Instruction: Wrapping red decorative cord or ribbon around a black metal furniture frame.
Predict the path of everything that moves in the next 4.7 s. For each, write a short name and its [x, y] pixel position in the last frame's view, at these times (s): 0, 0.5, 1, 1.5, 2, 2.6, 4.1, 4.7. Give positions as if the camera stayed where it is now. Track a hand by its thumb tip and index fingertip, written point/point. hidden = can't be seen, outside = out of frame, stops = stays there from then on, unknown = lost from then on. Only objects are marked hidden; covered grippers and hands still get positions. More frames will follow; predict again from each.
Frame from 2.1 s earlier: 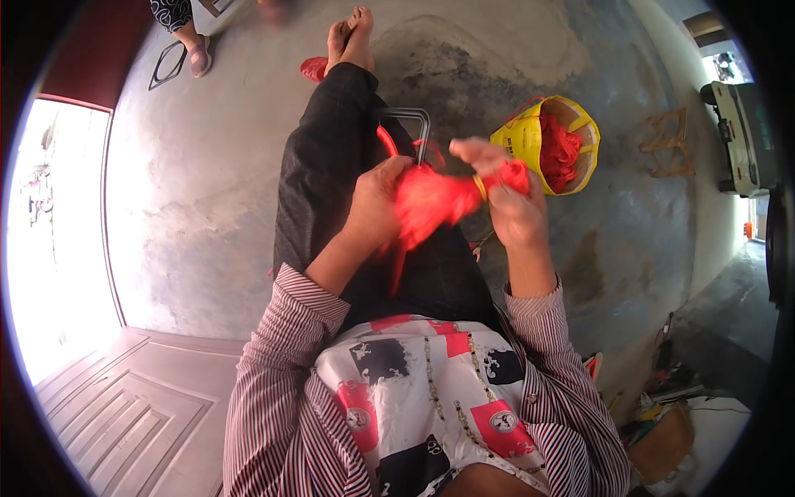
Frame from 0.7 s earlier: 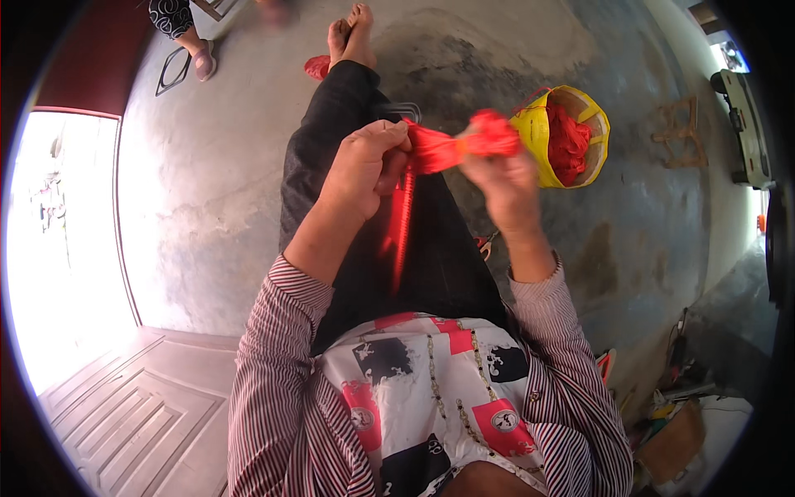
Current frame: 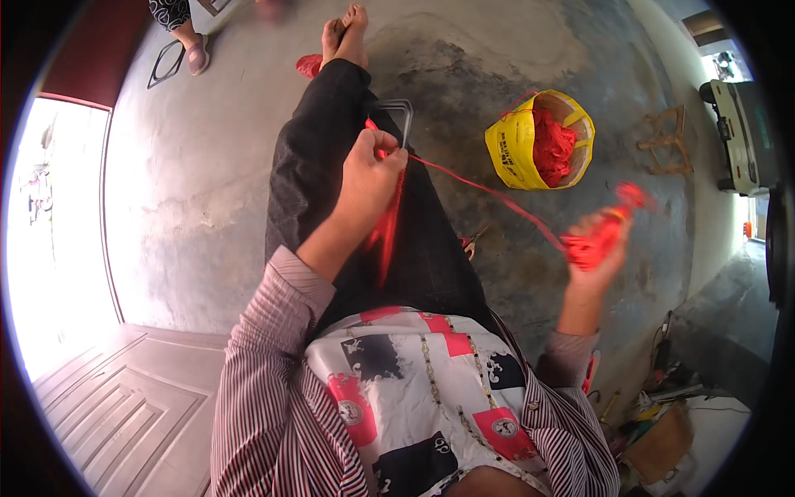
red cord bundle: [604, 231] [414, 193] [344, 117] [509, 169] [451, 177] [528, 203] [460, 221] [407, 129]
left hand: [405, 158]/[399, 151] [410, 185]/[420, 158] [354, 129]/[374, 105] [389, 145]/[370, 116] [397, 153]/[376, 120] [421, 150]/[412, 103] [455, 220]/[461, 198] [385, 135]/[388, 112]
right hand: [626, 222]/[605, 213] [462, 154]/[423, 164] [434, 136]/[427, 122] [548, 188]/[540, 164] [448, 167]/[442, 171] [513, 214]/[499, 184] [472, 213]/[432, 215] [427, 139]/[431, 120]

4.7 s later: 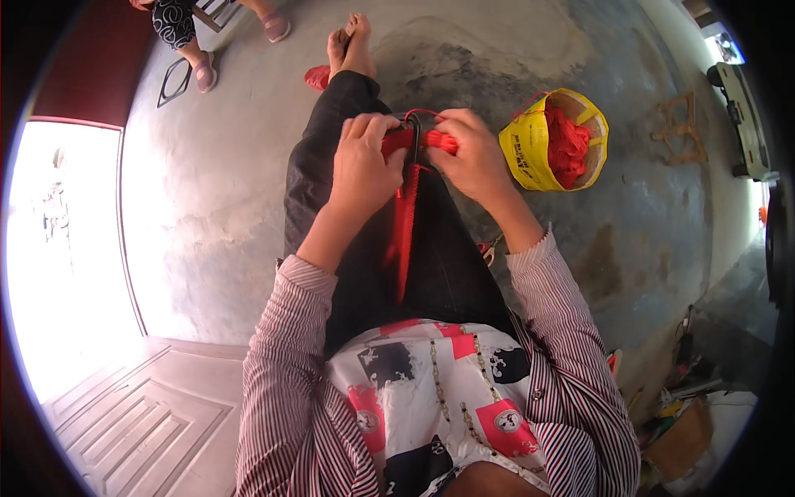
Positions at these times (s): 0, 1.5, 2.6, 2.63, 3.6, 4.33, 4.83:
red cord bundle: [416, 140] [417, 153] [579, 249] [571, 267] [393, 134] [490, 339] [430, 151]
left hand: [395, 149]/[396, 125] [405, 124]/[408, 145] [408, 140]/[408, 149] [409, 144]/[409, 151] [387, 143]/[396, 119] [426, 180]/[415, 157] [394, 131]/[401, 136]
right hand: [437, 150]/[440, 129] [432, 159]/[428, 144] [605, 228]/[574, 224] [602, 251]/[571, 245] [422, 154]/[418, 121] [474, 367]/[489, 320] [447, 156]/[436, 143]

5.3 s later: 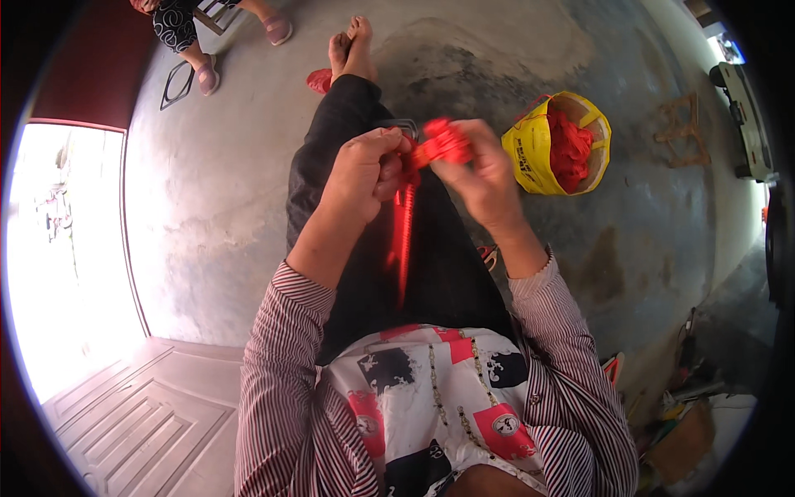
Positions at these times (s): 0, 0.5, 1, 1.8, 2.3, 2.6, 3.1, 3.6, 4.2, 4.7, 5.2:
red cord bundle: [435, 145] [539, 263] [460, 241] [468, 145] [497, 177] [478, 217] [471, 186] [442, 187] [537, 244] [417, 158] [649, 276]
left hand: [396, 131]/[399, 146] [407, 154]/[411, 157] [469, 247]/[464, 221] [388, 147]/[360, 116] [410, 159]/[382, 133] [406, 156]/[387, 136] [387, 149]/[385, 143] [377, 142]/[386, 147] [448, 210]/[440, 164] [364, 132]/[365, 134] [407, 146]/[410, 155]
right hand: [442, 161]/[442, 134] [588, 237]/[549, 224] [487, 211]/[460, 219] [481, 149]/[490, 140] [498, 161]/[492, 132] [457, 218]/[458, 203] [456, 167]/[459, 170] [419, 174]/[420, 183] [580, 272]/[533, 226] [418, 172]/[419, 146] [670, 261]/[648, 268]

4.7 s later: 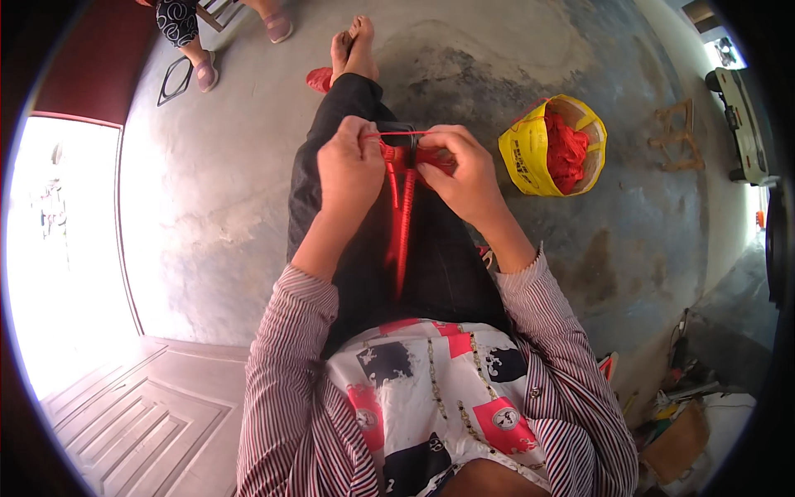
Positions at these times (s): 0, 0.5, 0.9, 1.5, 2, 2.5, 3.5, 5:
red cord bundle: [420, 157] [646, 273] [561, 243] [360, 145] [517, 223] [576, 425] [537, 166] [454, 128]
left hand: [368, 129]/[369, 132] [410, 145]/[413, 154] [410, 172]/[404, 169] [367, 148]/[387, 125] [425, 183]/[418, 167] [423, 177]/[418, 159] [399, 129]/[403, 152] [406, 158]/[401, 132]
right hand: [421, 171]/[423, 145] [666, 259]/[645, 266] [576, 228]/[553, 229] [433, 156]/[427, 129] [561, 261]/[552, 211] [608, 435]/[590, 398] [590, 165]/[564, 137] [460, 139]/[462, 125]

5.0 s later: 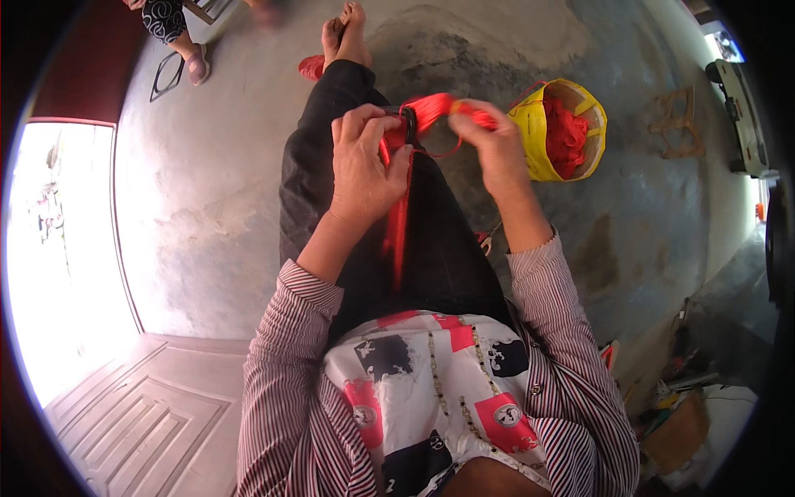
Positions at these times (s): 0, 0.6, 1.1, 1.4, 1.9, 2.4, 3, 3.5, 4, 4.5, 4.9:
red cord bundle: [447, 112] [505, 305] [426, 140] [415, 140] [430, 123] [567, 246] [425, 186] [410, 127] [632, 232] [468, 182] [469, 207]
black metal frame partly wrapped in red cord: [399, 194] [401, 198] [396, 191] [395, 193] [395, 193] [400, 194] [397, 195] [397, 195] [385, 184] [403, 181] [406, 185]
left hand: [397, 143]/[392, 117] [426, 166]/[412, 152] [396, 122]/[401, 133] [377, 116]/[369, 122] [366, 97]/[371, 110] [401, 140]/[404, 139] [436, 202]/[435, 169] [383, 125]/[383, 102] [397, 129]/[382, 147] [409, 152]/[406, 151] [409, 156]/[407, 161]
right hand: [454, 122]/[455, 109] [522, 323]/[527, 265] [442, 144]/[425, 125] [418, 144]/[416, 119] [445, 130]/[446, 117] [605, 205]/[573, 204] [455, 187]/[424, 191] [422, 140]/[430, 120] [655, 216]/[647, 193] [450, 184]/[451, 181] [453, 213]/[451, 203]

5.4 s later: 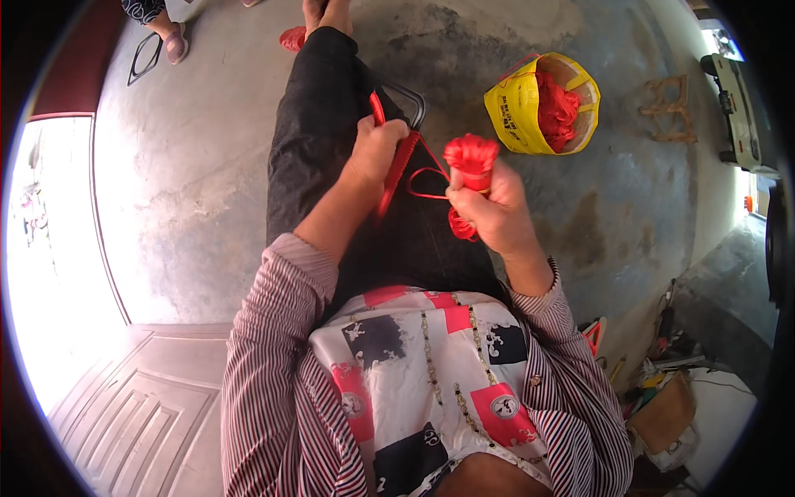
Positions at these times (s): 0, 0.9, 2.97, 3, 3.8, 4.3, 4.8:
red cord bundle: [470, 180] [452, 120] [430, 414] [428, 426] [445, 130] [467, 105] [539, 225]
left hand: [409, 131]/[393, 122] [392, 80]/[411, 94] [411, 147]/[404, 116] [410, 148]/[403, 117] [380, 88]/[386, 105] [392, 81]/[394, 102] [396, 107]/[393, 115]
right hand: [452, 190]/[454, 182] [466, 127]/[470, 93] [483, 433]/[460, 388] [476, 450]/[453, 404] [456, 140]/[451, 120] [498, 98]/[488, 78] [542, 204]/[535, 194]

